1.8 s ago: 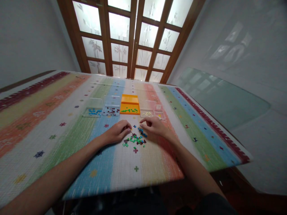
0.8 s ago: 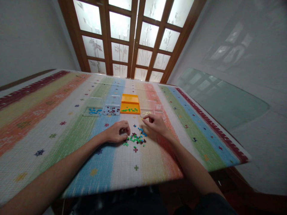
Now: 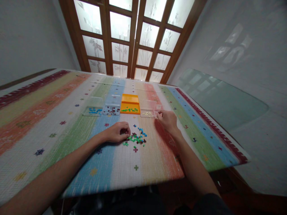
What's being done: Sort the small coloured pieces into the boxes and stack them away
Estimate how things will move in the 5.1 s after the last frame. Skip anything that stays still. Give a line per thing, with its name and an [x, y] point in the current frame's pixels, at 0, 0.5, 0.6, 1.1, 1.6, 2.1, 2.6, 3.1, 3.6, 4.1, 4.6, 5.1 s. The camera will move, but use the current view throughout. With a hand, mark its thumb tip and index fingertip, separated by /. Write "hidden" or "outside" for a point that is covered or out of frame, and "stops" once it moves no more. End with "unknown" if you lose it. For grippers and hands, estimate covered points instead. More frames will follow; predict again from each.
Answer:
small yellow piece: hidden hidden hidden [130, 137] [130, 137] [152, 114] hidden hidden hidden hidden hidden hidden
small yellow piece: hidden hidden hidden hidden hidden hidden hidden hidden [131, 128] [144, 117] [162, 112] hidden
left hand: [128, 136]/[128, 137] [129, 136]/[130, 137] [129, 136]/[130, 137] [129, 130]/[128, 131] [129, 128]/[128, 130] [130, 127]/[129, 129] [129, 127]/[128, 129] [130, 129]/[129, 129] [131, 129]/[129, 130] [131, 130]/[130, 131] [132, 133]/[135, 129] [135, 136]/[138, 131]
right hand: [159, 113]/[158, 113] [138, 131]/[136, 132] [133, 139]/[131, 139] [133, 138]/[130, 139] [133, 137]/[131, 138] [153, 115]/[152, 116] [164, 112]/[164, 113] [136, 128]/[134, 126] [132, 131]/[132, 131] [145, 119]/[144, 119] [163, 112]/[163, 112] [152, 117]/[149, 117]

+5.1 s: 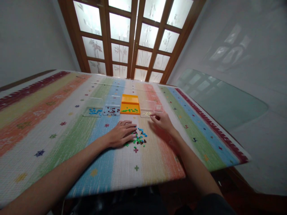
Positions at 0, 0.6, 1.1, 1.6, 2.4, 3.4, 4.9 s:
left hand: [135, 137]/[139, 132] [130, 130]/[132, 129] [111, 111]/[112, 112] [95, 110]/[97, 110] [132, 132]/[135, 132] [110, 110]/[110, 110] [134, 133]/[138, 132]
right hand: [152, 117]/[149, 118] [144, 125]/[141, 125] [144, 125]/[141, 126] [141, 128]/[139, 128] [139, 130]/[138, 131] [140, 128]/[139, 128] [143, 131]/[140, 131]

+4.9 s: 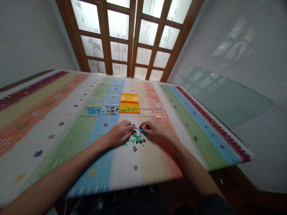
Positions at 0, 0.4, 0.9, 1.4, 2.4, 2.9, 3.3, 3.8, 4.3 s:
small blue piece: [140, 128] [137, 128] [134, 127] [100, 107] hidden hidden hidden hidden hidden
small blue piece: hidden hidden hidden hidden [135, 128] [132, 128] [126, 123] [103, 107] hidden
left hand: [133, 132]/[137, 131] [133, 132]/[136, 131] [133, 130]/[134, 130] [100, 107]/[100, 109] [114, 117]/[117, 117] [130, 130]/[130, 132] [124, 124]/[125, 126] [103, 108]/[102, 109] [92, 108]/[91, 109]
right hand: [143, 130]/[139, 130] [137, 129]/[138, 130] [134, 128]/[134, 131] [140, 127]/[136, 127] [136, 127]/[135, 129] [132, 129]/[132, 131] [138, 130]/[136, 128] [137, 131]/[135, 131] [137, 130]/[135, 131]

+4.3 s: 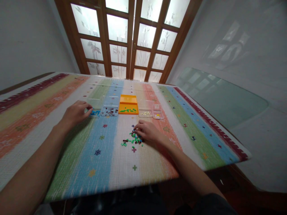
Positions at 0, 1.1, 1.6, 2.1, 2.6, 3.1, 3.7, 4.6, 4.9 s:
small blue piece: hidden [134, 128] [132, 128] [131, 128] [106, 107] [95, 110] hidden hidden hidden
small blue piece: hidden hidden hidden hidden hidden hidden [132, 127] [130, 125] [112, 110]
left hand: [92, 110]/[90, 111] [127, 128]/[129, 126] [130, 131]/[131, 132] [129, 129]/[129, 132] [106, 107]/[104, 108] [95, 111]/[95, 112] [111, 117]/[111, 117] [127, 127]/[128, 127] [111, 112]/[112, 112]
right hand: [136, 131]/[134, 132] [135, 128]/[135, 129] [132, 132]/[133, 132] [132, 130]/[133, 132] [133, 130]/[134, 130] [133, 131]/[135, 130] [132, 129]/[134, 131] [132, 127]/[131, 128] [139, 121]/[136, 123]

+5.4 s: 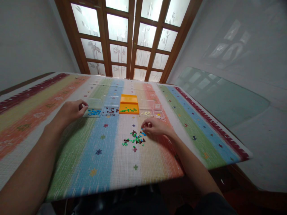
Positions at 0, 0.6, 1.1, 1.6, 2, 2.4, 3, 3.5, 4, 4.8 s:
small blue piece: hidden hidden [136, 126] [132, 128] [132, 127] [120, 116] [89, 108] hidden hidden hidden
left hand: [89, 105]/[87, 108] [86, 108]/[85, 108] [125, 124]/[121, 122] [131, 131]/[129, 133] [129, 130]/[129, 131] [118, 119]/[118, 118] [88, 110]/[87, 110] [87, 105]/[85, 106] [127, 131]/[128, 132] [130, 133]/[132, 131]
right hand: [145, 130]/[143, 130] [144, 129]/[143, 130] [136, 127]/[137, 129] [132, 130]/[133, 131] [133, 127]/[134, 131] [135, 126]/[134, 129] [138, 125]/[138, 128] [139, 125]/[138, 127] [137, 132]/[132, 132] [136, 130]/[135, 132]

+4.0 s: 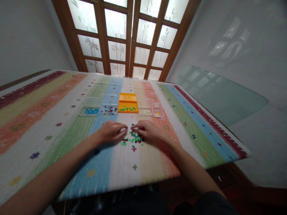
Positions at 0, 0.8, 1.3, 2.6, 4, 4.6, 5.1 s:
small dark piece: hidden [132, 130] [122, 117] hidden hidden hidden hidden
left hand: [126, 131]/[127, 131] [129, 132]/[131, 130] [120, 119]/[121, 118] [128, 130]/[129, 128] [104, 107]/[104, 109] [104, 108]/[104, 110] [115, 114]/[115, 114]

